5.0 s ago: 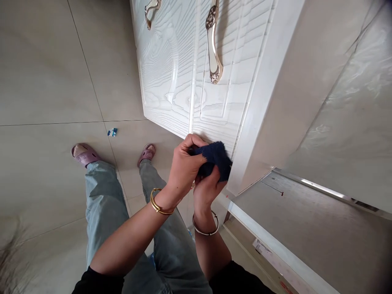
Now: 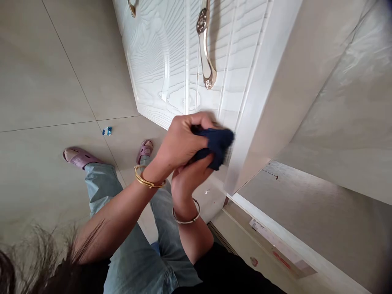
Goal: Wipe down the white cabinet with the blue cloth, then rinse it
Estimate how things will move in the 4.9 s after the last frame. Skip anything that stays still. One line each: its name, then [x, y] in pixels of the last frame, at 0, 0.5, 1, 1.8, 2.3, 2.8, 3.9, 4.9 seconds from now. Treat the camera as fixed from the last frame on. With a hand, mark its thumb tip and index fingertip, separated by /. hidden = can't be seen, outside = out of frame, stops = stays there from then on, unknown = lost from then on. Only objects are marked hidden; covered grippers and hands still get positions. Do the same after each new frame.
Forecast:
dark blue cloth: [216, 145] [216, 143] [215, 143] [184, 141] [189, 134] [192, 135] [169, 157] [169, 156]
left hand: [206, 142]/[201, 140] [205, 141]/[198, 137] [211, 137]/[198, 136] [196, 132]/[183, 135] [188, 130]/[182, 128] [189, 125]/[183, 127] [144, 141]/[145, 149] [173, 128]/[173, 124]

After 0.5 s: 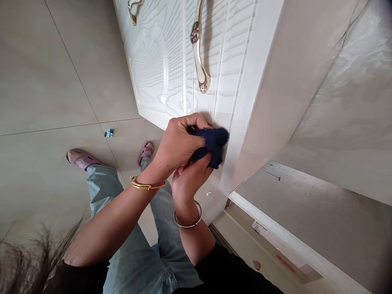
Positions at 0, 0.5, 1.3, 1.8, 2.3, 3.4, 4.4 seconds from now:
dark blue cloth: [212, 144] [211, 144] [182, 142] [186, 136] [189, 136] [168, 158] [167, 157]
left hand: [202, 142]/[195, 138] [207, 138]/[194, 138] [193, 134]/[180, 137] [185, 131]/[180, 129] [186, 127]/[180, 129] [143, 143]/[144, 151] [170, 130]/[170, 126]

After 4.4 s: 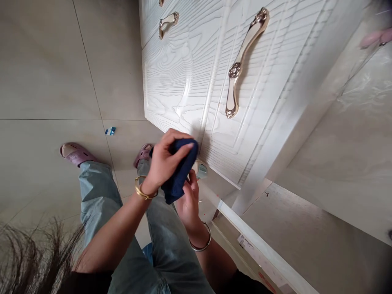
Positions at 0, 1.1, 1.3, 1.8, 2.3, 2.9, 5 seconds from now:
dark blue cloth: [180, 169] [199, 160] [204, 170] [210, 164] [208, 167] [204, 166] [202, 189]
left hand: [189, 144]/[189, 140] [214, 122]/[208, 125] [222, 142]/[215, 146] [237, 128]/[224, 136] [232, 128]/[218, 138] [228, 127]/[215, 137] [217, 155]/[203, 162]
right hand: [183, 177]/[182, 169] [189, 181]/[195, 169] [189, 196]/[197, 181] [186, 195]/[197, 176] [192, 197]/[201, 183] [182, 210]/[196, 186] [178, 212]/[193, 201]

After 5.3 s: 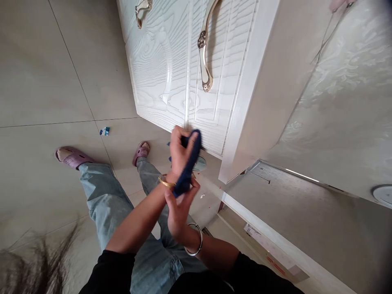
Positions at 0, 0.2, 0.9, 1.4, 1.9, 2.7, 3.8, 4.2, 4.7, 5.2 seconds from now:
dark blue cloth: [189, 163] [198, 162] [168, 156] [134, 141] [106, 15] outside outside [181, 19] outside [178, 128]
left hand: [208, 135]/[197, 143] [207, 133]/[199, 143] [167, 122]/[167, 125] [117, 91]/[117, 92] outside unknown
right hand: [172, 192]/[188, 181] [174, 192]/[191, 181] [162, 168]/[167, 165] [154, 145]/[169, 138] [122, 3]/[143, 26] outside/[182, 34] outside outside/[180, 7] outside [177, 113]/[183, 121]

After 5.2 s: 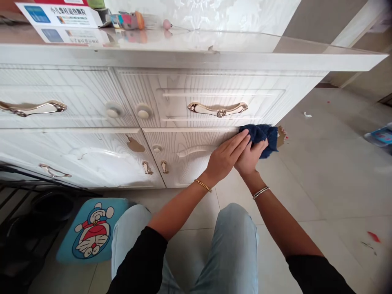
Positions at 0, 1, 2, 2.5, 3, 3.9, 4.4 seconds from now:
dark blue cloth: [260, 138] [162, 147] [158, 141] [235, 140] [216, 141] [194, 143] hidden
white cabinet door with arched panel: [196, 157] [202, 159] [201, 158] [183, 164] [176, 160] [181, 152] [189, 156]
left hand: [237, 151]/[251, 138] [165, 175]/[170, 180] [165, 172]/[168, 177] [166, 176]/[169, 184] [165, 179]/[169, 187] [165, 174]/[169, 181] [165, 164]/[168, 171]
right hand: [236, 143]/[240, 138] [149, 153]/[140, 142] [153, 150]/[130, 147] [220, 142]/[220, 131] [203, 142]/[201, 129] [186, 146]/[181, 135] unknown

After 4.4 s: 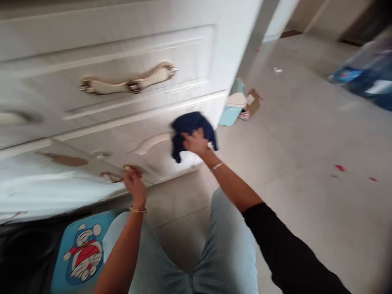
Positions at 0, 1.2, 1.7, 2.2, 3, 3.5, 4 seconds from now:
dark blue cloth: hidden [154, 156] [148, 149] [148, 153] [177, 143] [153, 156] [183, 148]
white cabinet door with arched panel: [156, 149] [150, 143] stops
left hand: [129, 167]/[139, 172] [166, 171]/[144, 159] [160, 167]/[136, 154] [155, 171]/[131, 155] [189, 153]/[191, 138] [163, 164]/[142, 154] [199, 156]/[194, 137]

